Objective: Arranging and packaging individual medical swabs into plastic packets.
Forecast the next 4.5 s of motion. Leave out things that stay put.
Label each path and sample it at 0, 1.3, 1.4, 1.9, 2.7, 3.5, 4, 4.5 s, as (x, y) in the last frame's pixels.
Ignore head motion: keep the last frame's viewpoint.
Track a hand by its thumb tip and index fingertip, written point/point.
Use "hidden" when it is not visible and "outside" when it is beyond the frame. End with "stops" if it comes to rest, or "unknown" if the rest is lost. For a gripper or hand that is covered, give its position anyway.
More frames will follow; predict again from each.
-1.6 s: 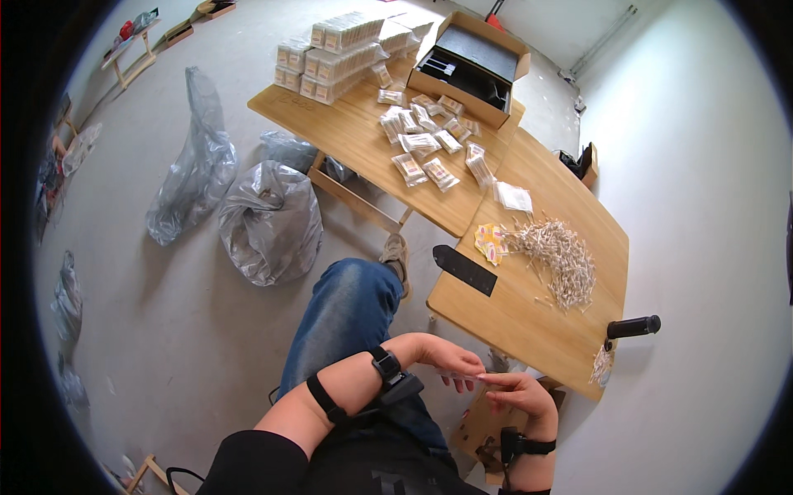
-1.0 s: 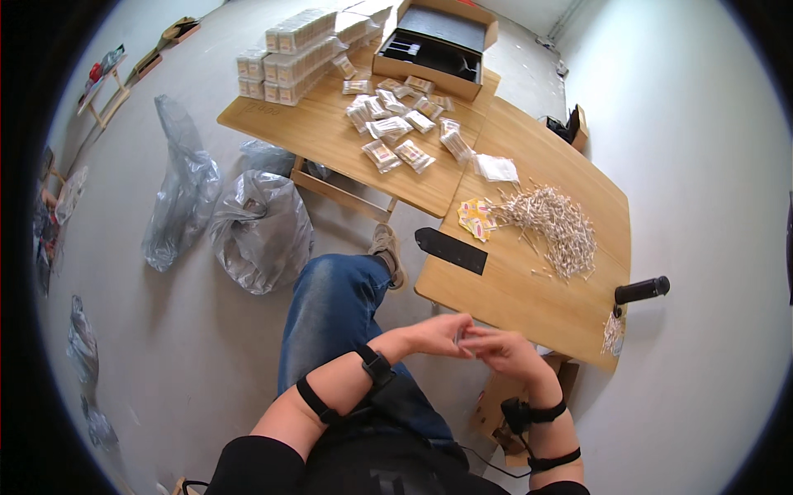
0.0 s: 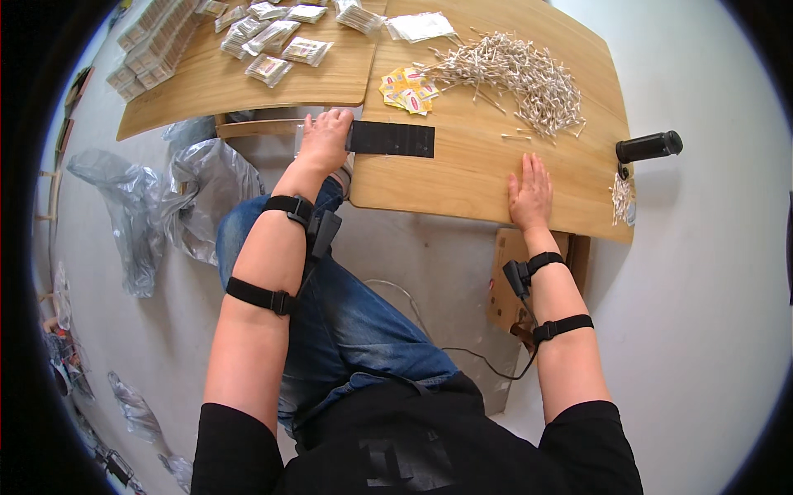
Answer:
small clear plastic packet: (310, 134) (357, 137) stops
left hand: (339, 145)/(348, 120) (446, 174)/(449, 145) (454, 176)/(455, 149) (460, 180)/(458, 155) (460, 178)/(455, 144) (454, 174)/(452, 148) (453, 173)/(450, 146) (455, 176)/(455, 150)
right hand: (511, 176)/(526, 155) (506, 175)/(523, 155) (507, 175)/(524, 155) (519, 140)/(535, 118) (494, 162)/(499, 145) (514, 149)/(518, 143) (470, 166)/(476, 165) (502, 158)/(504, 158)

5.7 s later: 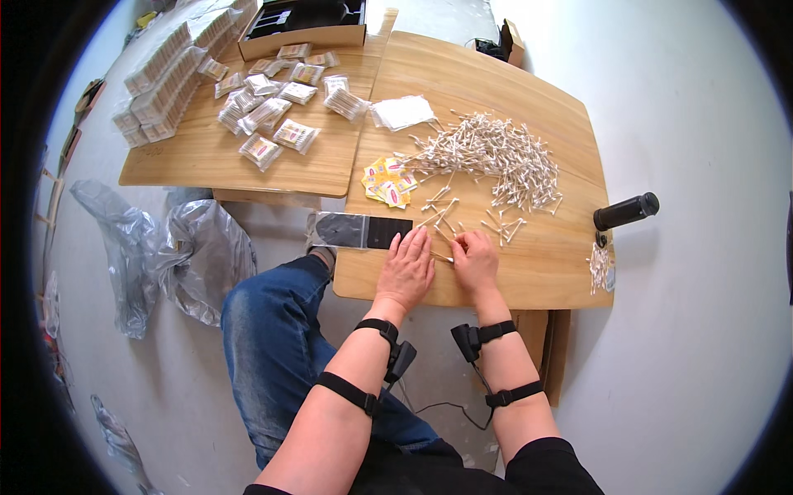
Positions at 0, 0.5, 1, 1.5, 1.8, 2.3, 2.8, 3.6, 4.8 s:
bunch of cotton swabs: (442, 245) (442, 248) (440, 255) (438, 262) stops
right hand: (453, 243)/(457, 245) (456, 243)/(459, 243) (460, 253)/(464, 250) (468, 243)/(470, 241) (466, 258)/(469, 256) (442, 223)/(452, 220) (466, 252)/(471, 251) (443, 237)/(448, 235) (448, 242)/(452, 240)

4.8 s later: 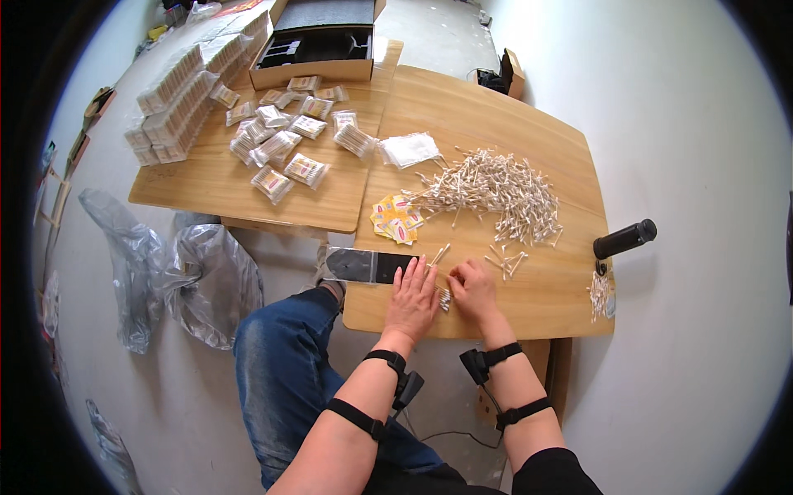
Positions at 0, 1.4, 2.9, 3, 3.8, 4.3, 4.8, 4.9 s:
bunch of cotton swabs: (442, 298) (441, 296) (442, 295) (443, 294) (432, 289) stops
right hand: (454, 276)/(457, 275) (494, 259)/(497, 260) (450, 280)/(452, 273) (451, 278)/(453, 272) (430, 303)/(447, 275) (433, 305)/(442, 275) (424, 304)/(434, 271) (424, 303)/(434, 271)

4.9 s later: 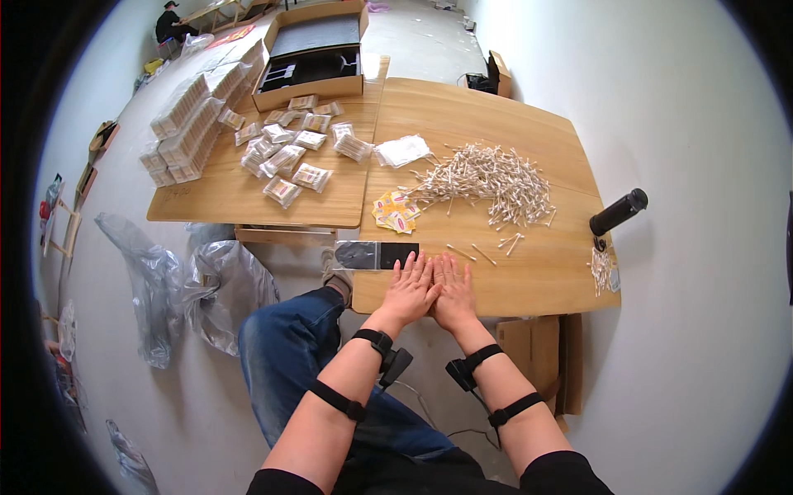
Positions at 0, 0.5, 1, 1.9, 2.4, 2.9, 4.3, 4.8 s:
bunch of cotton swabs: (432, 273) (414, 266) (398, 261) (369, 252) stops
yellow paper label: hidden hidden hidden (407, 225) (406, 225) (398, 224) (400, 252) (393, 251)
left hand: (437, 285)/(427, 260) (385, 262)/(372, 254) (383, 260)/(376, 259) (360, 245)/(353, 244) (372, 247)/(354, 244) stops

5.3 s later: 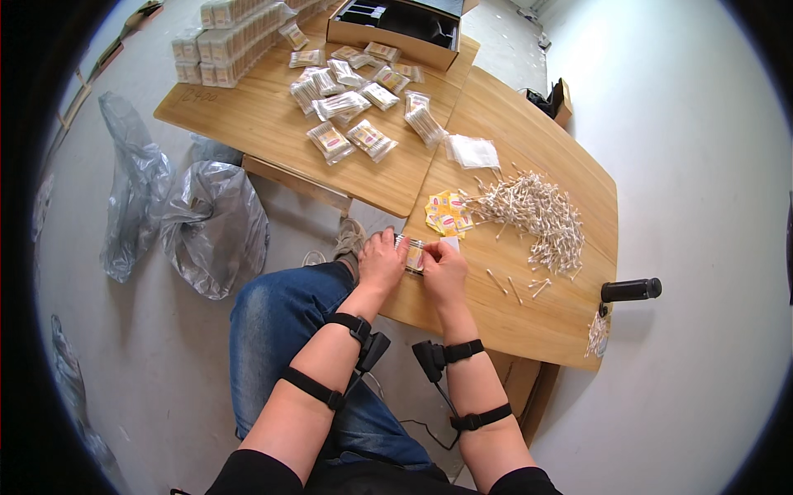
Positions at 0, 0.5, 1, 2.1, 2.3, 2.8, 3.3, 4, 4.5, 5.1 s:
bunch of cotton swabs: (411, 255) (418, 258) (442, 261) stops
bunch of cotton swabs: hidden hidden (501, 279) (477, 294) (478, 292) (477, 292) (477, 294) (474, 301) stops
left hand: (407, 240)/(390, 229) (408, 243)/(385, 230) (422, 269)/(430, 248) (464, 307)/(467, 288) (465, 304)/(466, 286) stops
right hand: (426, 250)/(427, 249) (466, 266)/(473, 260) (502, 290)/(510, 286) (495, 285)/(497, 284) (492, 283)/(492, 283) (489, 283)/(491, 280) (489, 294)/(492, 290) (489, 285)/(502, 267) (488, 282)/(502, 264) (502, 279)/(502, 267)

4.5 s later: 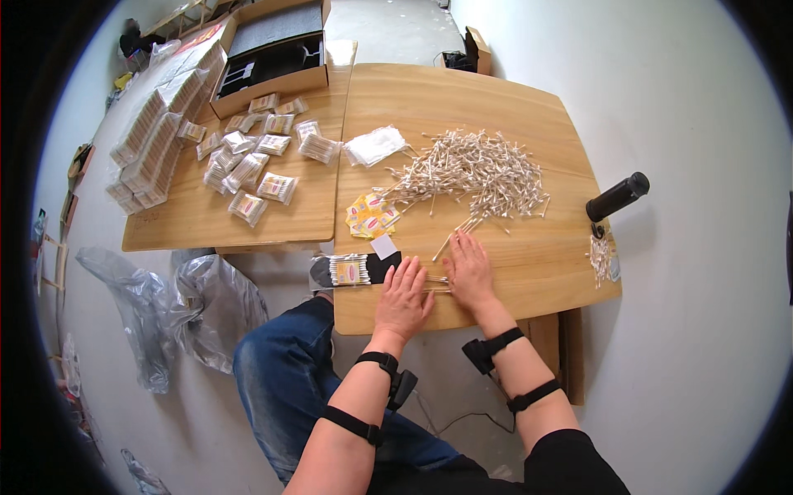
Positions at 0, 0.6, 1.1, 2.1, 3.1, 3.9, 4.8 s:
right hand: (447, 259)/(454, 235) (461, 251)/(454, 239) (456, 258)/(454, 254) (451, 258)/(449, 255) (450, 253)/(446, 249) (452, 245)/(453, 245) (435, 258)/(437, 254)

